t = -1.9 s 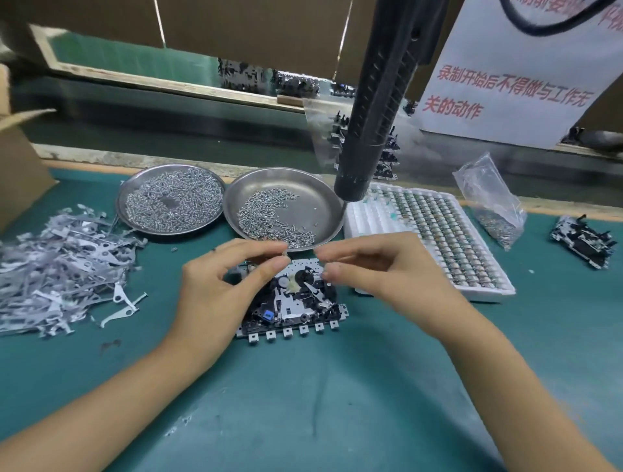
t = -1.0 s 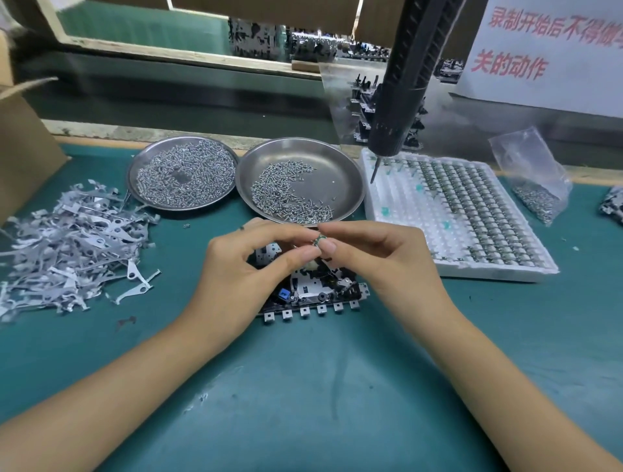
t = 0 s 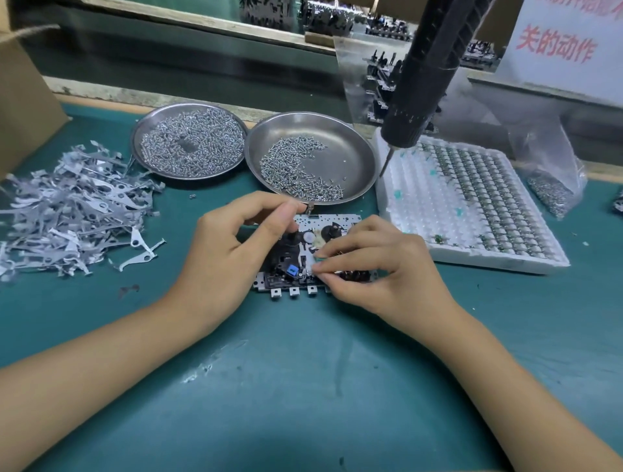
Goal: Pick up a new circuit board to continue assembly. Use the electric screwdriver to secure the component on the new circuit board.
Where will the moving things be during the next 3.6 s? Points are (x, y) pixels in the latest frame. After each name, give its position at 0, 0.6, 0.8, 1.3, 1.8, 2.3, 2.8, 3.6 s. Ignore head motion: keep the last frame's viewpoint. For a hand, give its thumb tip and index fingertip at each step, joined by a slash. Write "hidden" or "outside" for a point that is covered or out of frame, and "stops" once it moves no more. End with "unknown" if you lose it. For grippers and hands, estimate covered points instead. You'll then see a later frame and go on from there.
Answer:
black electric screwdriver: (438, 47) (438, 47) (438, 47) (438, 47) outside (434, 64) (431, 76) (448, 77)
left hand: (293, 205)/(308, 206) (320, 281)/(331, 242) (320, 283)/(328, 242) (327, 280)/(328, 263) (324, 282)/(331, 260) (324, 281)/(321, 264) (323, 280)/(322, 262) (322, 281)/(327, 260)
right hand: (320, 272)/(315, 263) (322, 278)/(315, 261) (322, 278)/(315, 263) (400, 87)/(472, 24) (369, 28)/(400, 25) (344, 107)/(375, 114) (344, 113)/(377, 113) (362, 113)/(396, 116)

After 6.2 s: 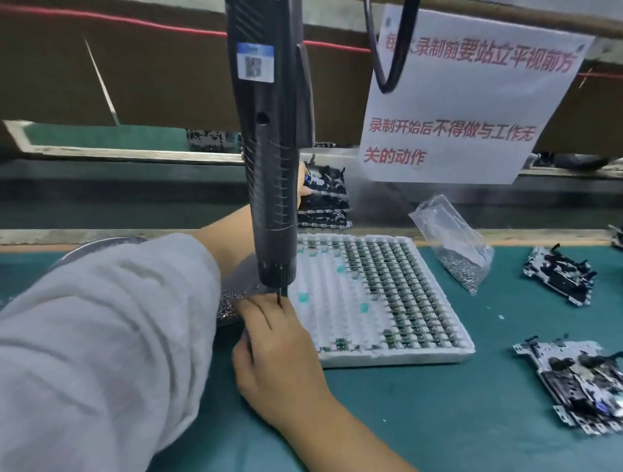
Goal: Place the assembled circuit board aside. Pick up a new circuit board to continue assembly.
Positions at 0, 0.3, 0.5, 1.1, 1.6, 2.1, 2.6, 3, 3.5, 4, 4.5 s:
black and silver circuit board assembly: hidden (243, 161) (181, 218) (149, 403) (148, 396) (152, 393) (147, 398) stops
flat gray metal lever: hidden hidden hidden hidden (6, 408) outside (10, 380) (176, 377) (167, 388) (159, 398) (161, 402)
right hand: (245, 333)/(235, 299) (248, 330)/(235, 299) (251, 320)/(242, 295) (165, 444)/(170, 387) (162, 443)/(170, 380) (172, 426)/(172, 377) (177, 381)/(167, 357) (187, 374)/(177, 358) (182, 386)/(171, 374) (176, 402)/(161, 388) (175, 408)/(169, 394)

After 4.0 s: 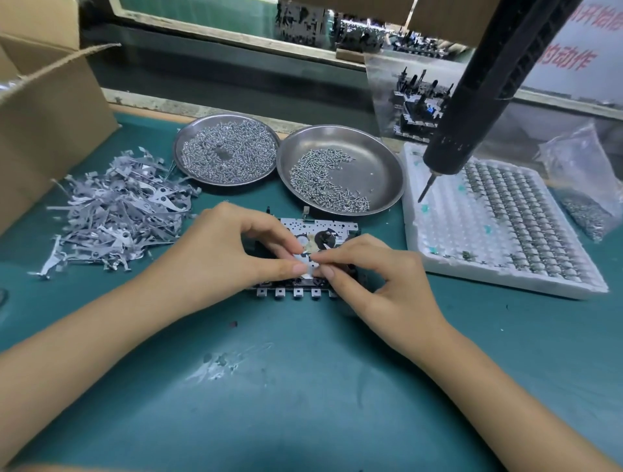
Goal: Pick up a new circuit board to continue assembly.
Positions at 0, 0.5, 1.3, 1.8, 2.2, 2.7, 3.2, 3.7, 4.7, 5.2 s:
left hand: (312, 270)/(306, 254) (310, 269)/(313, 258) (240, 158)/(242, 158) (238, 146)/(238, 146) (289, 186)/(289, 178) (300, 200)/(300, 186) (311, 206)/(305, 187) (319, 208)/(310, 173) (319, 211)/(311, 178) (314, 204)/(317, 173)
right hand: (324, 269)/(309, 255) (318, 275)/(313, 262) (341, 248)/(328, 250) (339, 248)/(325, 253) (347, 187)/(339, 168) (344, 191)/(338, 187) (338, 186)/(342, 170) (324, 204)/(323, 188) (317, 205)/(322, 185) (328, 201)/(315, 182)

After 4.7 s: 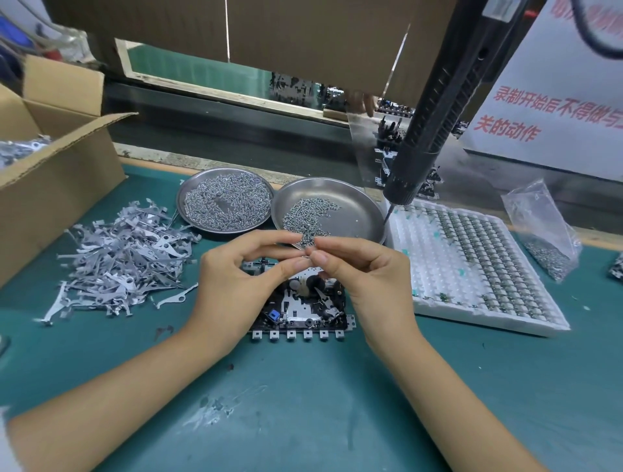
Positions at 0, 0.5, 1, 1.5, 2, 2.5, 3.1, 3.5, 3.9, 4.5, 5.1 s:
black and silver circuit board assembly: (298, 303) (298, 303) (298, 303) (298, 303) (298, 303) (298, 303) (298, 303) (298, 303) (314, 309) (317, 308) (323, 300)
black electric screwdriver: (450, 83) (450, 83) (450, 83) (450, 83) (450, 83) (450, 83) (450, 83) (450, 83) (450, 83) (450, 83) (464, 77)
small green and silver component: hidden hidden hidden hidden (340, 260) (330, 268) (330, 273) (327, 291) (313, 319) (314, 320) (320, 317)
left hand: (310, 261)/(303, 232) (306, 255)/(309, 228) (305, 255)/(305, 246) (312, 258)/(313, 247) (325, 270)/(324, 253) (328, 275)/(335, 259) (335, 279)/(334, 255) (335, 296)/(335, 252) (295, 252)/(314, 256) (322, 332)/(320, 300) (328, 327)/(325, 313)
right hand: (309, 255)/(313, 239) (318, 251)/(307, 235) (481, 260)/(462, 248) (483, 254)/(456, 243) (349, 266)/(345, 250) (336, 274)/(330, 259) (335, 277)/(328, 261) (330, 297)/(325, 279) (318, 323)/(312, 314) (321, 323)/(312, 311) (411, 145)/(487, 99)

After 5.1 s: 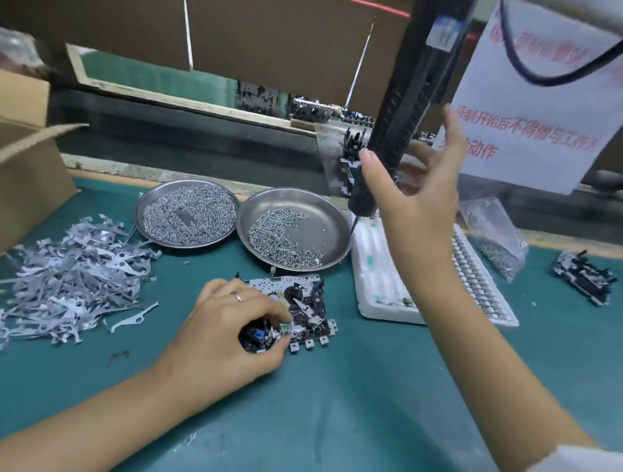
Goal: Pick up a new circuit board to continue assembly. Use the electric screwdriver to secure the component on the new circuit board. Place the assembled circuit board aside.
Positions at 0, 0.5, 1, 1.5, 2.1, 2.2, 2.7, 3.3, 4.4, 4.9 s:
black and silver circuit board assembly: (284, 313) (284, 311) (277, 315) (276, 315) (277, 315) (278, 315) (282, 313) (274, 315) outside outside
black and silver circuit board assembly: hidden hidden hidden hidden hidden hidden hidden hidden (413, 184) (380, 152)
black electric screwdriver: (409, 97) (404, 135) (376, 172) (376, 176) (370, 178) (374, 178) (385, 173) (409, 101) stops
left hand: (294, 339)/(292, 325) (293, 340)/(296, 321) (291, 341)/(295, 320) (291, 341)/(292, 322) (287, 342)/(285, 328) (291, 343)/(290, 327) (287, 341)/(292, 321) (218, 238)/(239, 235) (295, 205)/(301, 194) unknown
right hand: (366, 159)/(434, 116) (322, 178)/(347, 180) (305, 209)/(332, 205) (303, 210)/(330, 209) (296, 219)/(325, 217) (296, 216)/(327, 214) (313, 212)/(339, 208) (224, 353)/(233, 320) (325, 276)/(316, 251) (322, 280)/(313, 254)

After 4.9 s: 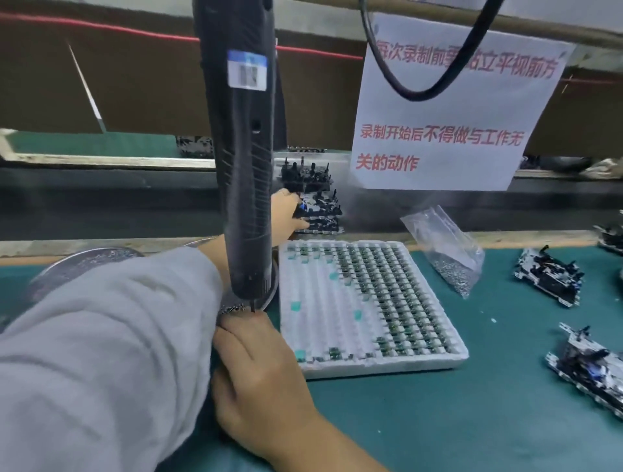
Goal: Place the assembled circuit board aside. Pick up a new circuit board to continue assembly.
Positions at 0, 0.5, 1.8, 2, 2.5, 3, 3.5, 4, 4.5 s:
black and silver circuit board assembly: (267, 193) (231, 167) (107, 426) (98, 433) stops
flat gray metal lever: hidden hidden outside outside (110, 414) (113, 428) (111, 435) (113, 434) (112, 441)
right hand: (226, 347)/(211, 319) (239, 342)/(223, 313) (143, 452)/(150, 395) (151, 418)/(153, 386) (153, 399)/(142, 385) (158, 407)/(142, 397) (148, 432)/(134, 413) (161, 422)/(139, 411) (173, 382)/(155, 383)

